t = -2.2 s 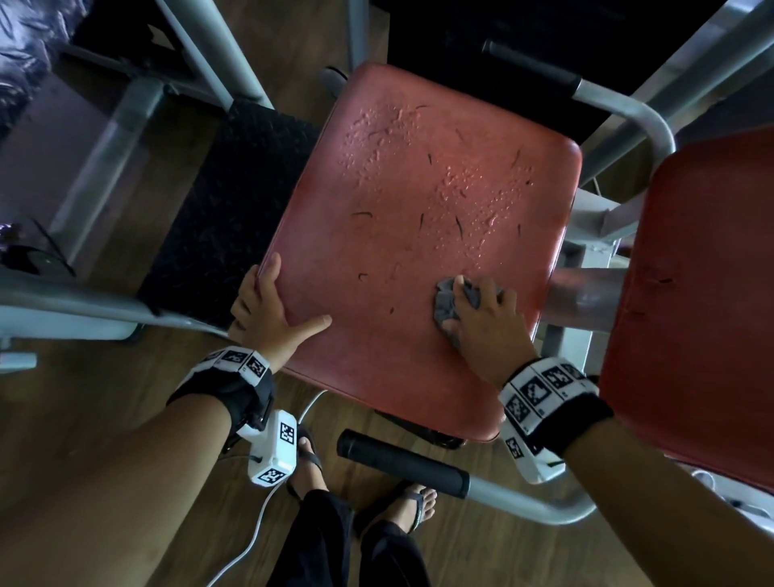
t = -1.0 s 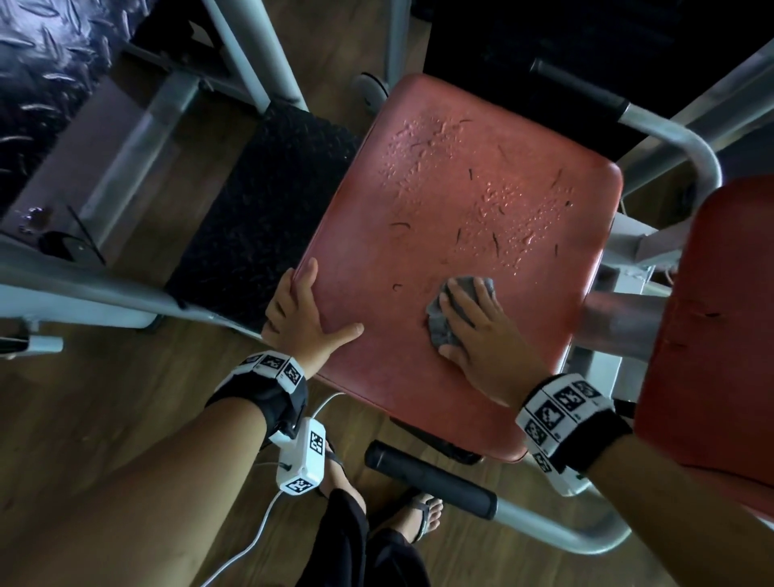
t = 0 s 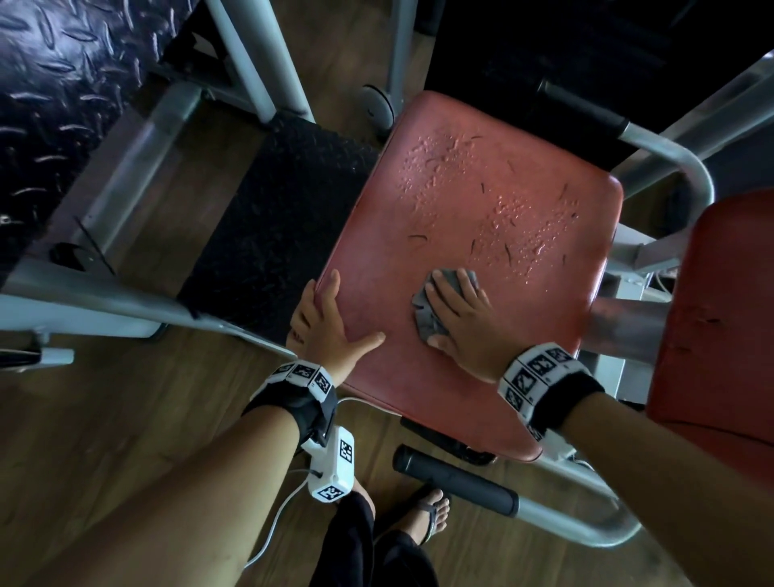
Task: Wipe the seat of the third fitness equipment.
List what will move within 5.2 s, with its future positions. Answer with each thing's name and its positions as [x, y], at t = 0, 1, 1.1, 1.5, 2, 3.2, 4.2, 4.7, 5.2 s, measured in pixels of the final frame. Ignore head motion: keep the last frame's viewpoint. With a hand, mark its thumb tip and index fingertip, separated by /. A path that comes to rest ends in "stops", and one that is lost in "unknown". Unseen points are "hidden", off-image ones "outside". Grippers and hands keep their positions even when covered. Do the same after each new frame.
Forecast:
gray cleaning cloth: [440, 303] [424, 280] [425, 267] [422, 266] [420, 245] [407, 293] [490, 312] [459, 328] [459, 328]
left hand: [383, 335]/[331, 271] [370, 325]/[329, 271] [370, 326]/[329, 272] [371, 325]/[330, 271] [372, 325]/[329, 270] [355, 309]/[321, 271] [404, 333]/[330, 266] [405, 330]/[332, 265] [401, 309]/[339, 263]
right hand: [429, 337]/[431, 285] [407, 309]/[416, 258] [407, 292]/[416, 243] [404, 291]/[413, 243] [395, 266]/[414, 224] [399, 328]/[392, 283] [510, 303]/[510, 263] [541, 332]/[565, 291] [525, 333]/[579, 302]

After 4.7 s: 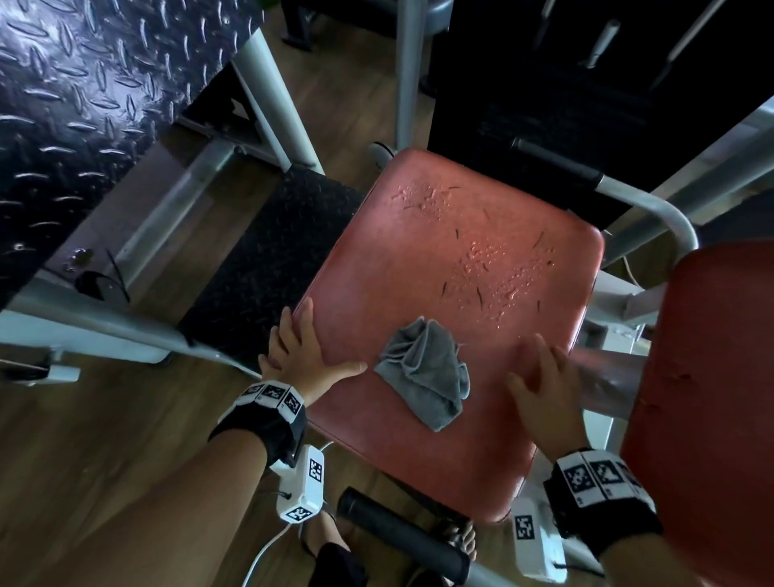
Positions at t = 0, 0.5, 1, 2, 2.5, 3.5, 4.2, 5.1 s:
gray cleaning cloth: [424, 369] [424, 369] [431, 363] [369, 255] [393, 272] [423, 291] [443, 249] [437, 313]
left hand: [369, 367]/[305, 300] [364, 346]/[311, 298] [418, 411]/[456, 375] [385, 278]/[382, 243] [401, 298]/[406, 269] [452, 312]/[450, 280] [460, 262]/[457, 236] [457, 333]/[461, 305]
right hand: [511, 379]/[537, 338] [496, 380]/[555, 350] [493, 377]/[553, 345] [498, 369]/[560, 338] [493, 376]/[556, 345] stops

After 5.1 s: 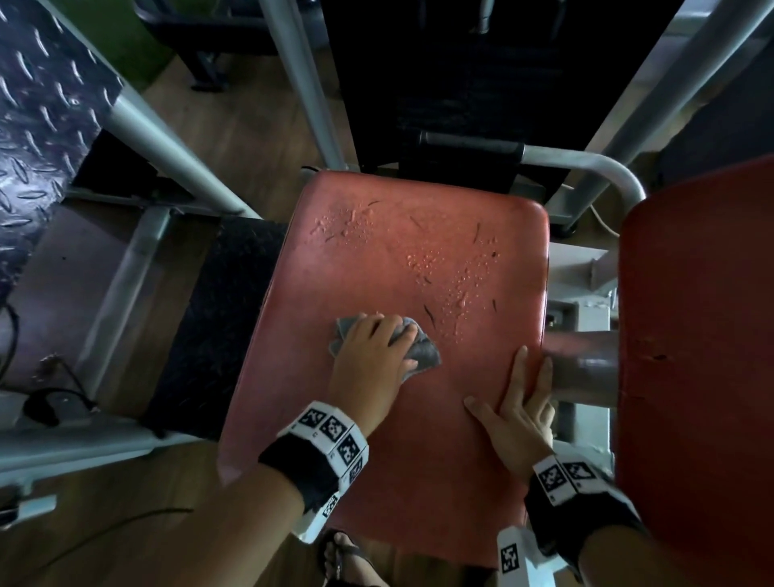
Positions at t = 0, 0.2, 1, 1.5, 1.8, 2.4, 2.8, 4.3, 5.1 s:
gray cleaning cloth: [389, 344] [398, 324] [414, 347] [413, 331] [415, 306] [422, 262] [447, 310] [459, 321] [476, 297]
left hand: [413, 363]/[411, 330] [423, 344]/[418, 318] [441, 362]/[436, 338] [437, 335]/[431, 314] [432, 319]/[428, 286] [435, 264]/[423, 237] [463, 320]/[467, 287] [467, 340]/[482, 309] [479, 309]/[495, 284]

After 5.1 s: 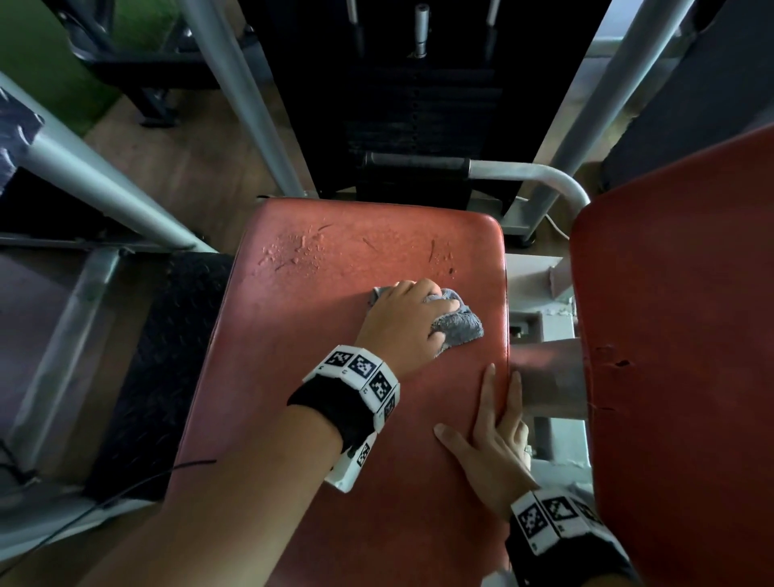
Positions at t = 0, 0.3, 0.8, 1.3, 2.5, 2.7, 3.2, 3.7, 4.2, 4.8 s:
gray cleaning cloth: [438, 316] [447, 321] [450, 314] [449, 312] [431, 335] [431, 335] [429, 319] [436, 266] [432, 219] [467, 212]
left hand: [441, 329]/[455, 301] [444, 323]/[455, 292] [453, 313]/[441, 275] [445, 322]/[449, 286] [411, 361]/[403, 303] [288, 375]/[238, 337] [300, 401]/[242, 343] stops
right hand: [431, 430]/[489, 365] [432, 429]/[490, 364] [433, 430]/[491, 364] [432, 429]/[488, 364] [434, 426]/[497, 364] [435, 427]/[494, 364] [379, 320]/[441, 292] [402, 284]/[422, 231] [404, 223]/[427, 187] [449, 209]/[457, 207]

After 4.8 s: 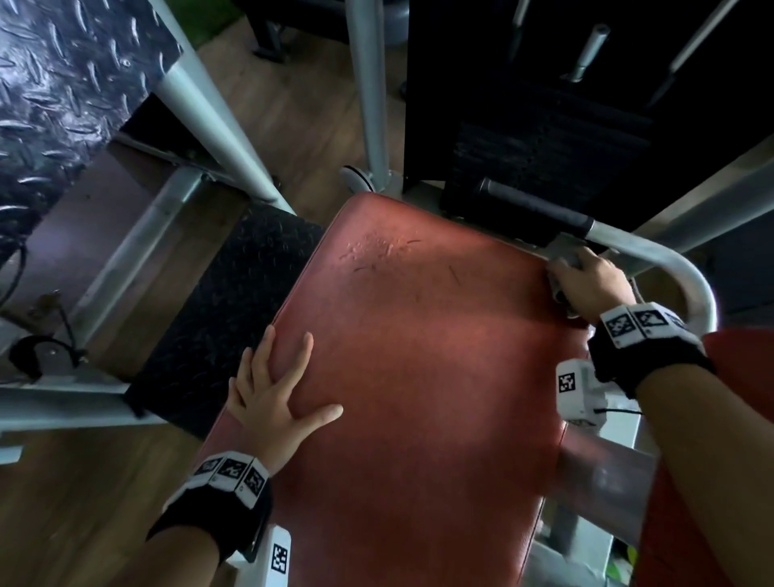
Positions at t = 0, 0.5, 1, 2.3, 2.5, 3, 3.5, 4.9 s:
gray cleaning cloth: [566, 269] [571, 274] [572, 276] [458, 233] [410, 216] [432, 225] [487, 272] [443, 312]
right hand: [550, 263]/[557, 261] [564, 264]/[556, 273] [560, 260]/[561, 258] [446, 216]/[438, 215] [392, 202]/[396, 194] [417, 217]/[420, 196] [478, 271]/[490, 240] [427, 324]/[440, 281]

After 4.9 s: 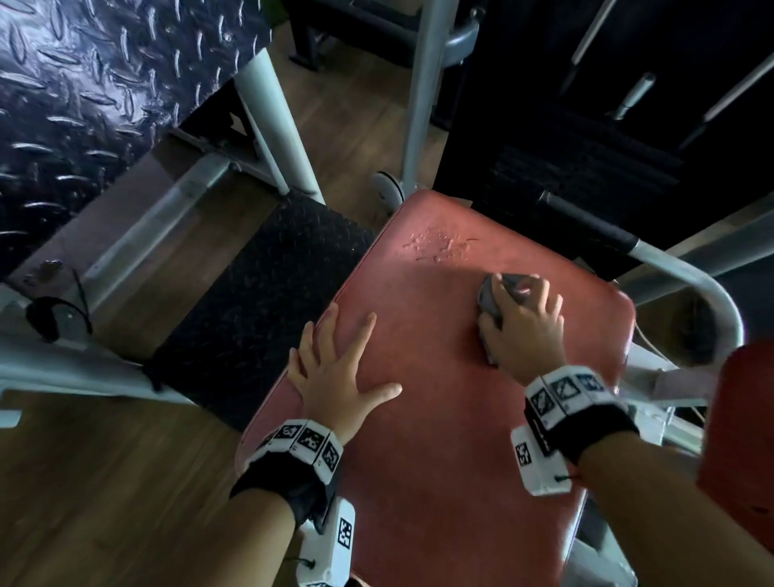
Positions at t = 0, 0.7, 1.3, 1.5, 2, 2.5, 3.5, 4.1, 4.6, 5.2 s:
gray cleaning cloth: [499, 306] [459, 292] [469, 257] [464, 250] [424, 271] [424, 284] [408, 248] [425, 223] [421, 209] [407, 218]
left hand: [403, 386]/[370, 312] [343, 370]/[335, 323] [327, 392]/[322, 339] [328, 391]/[323, 339] [328, 392]/[322, 338] [328, 390]/[321, 339] [370, 290]/[366, 262] [435, 254]/[442, 217] [428, 221]/[424, 185] [408, 227]/[404, 194]
right hand: [485, 315]/[498, 277] [447, 294]/[455, 259] [456, 279]/[465, 244] [455, 249]/[465, 225] [418, 289]/[421, 255] [400, 319]/[403, 274] [490, 310]/[511, 273] [554, 351]/[603, 320] [556, 350]/[603, 320] [550, 350]/[595, 320]

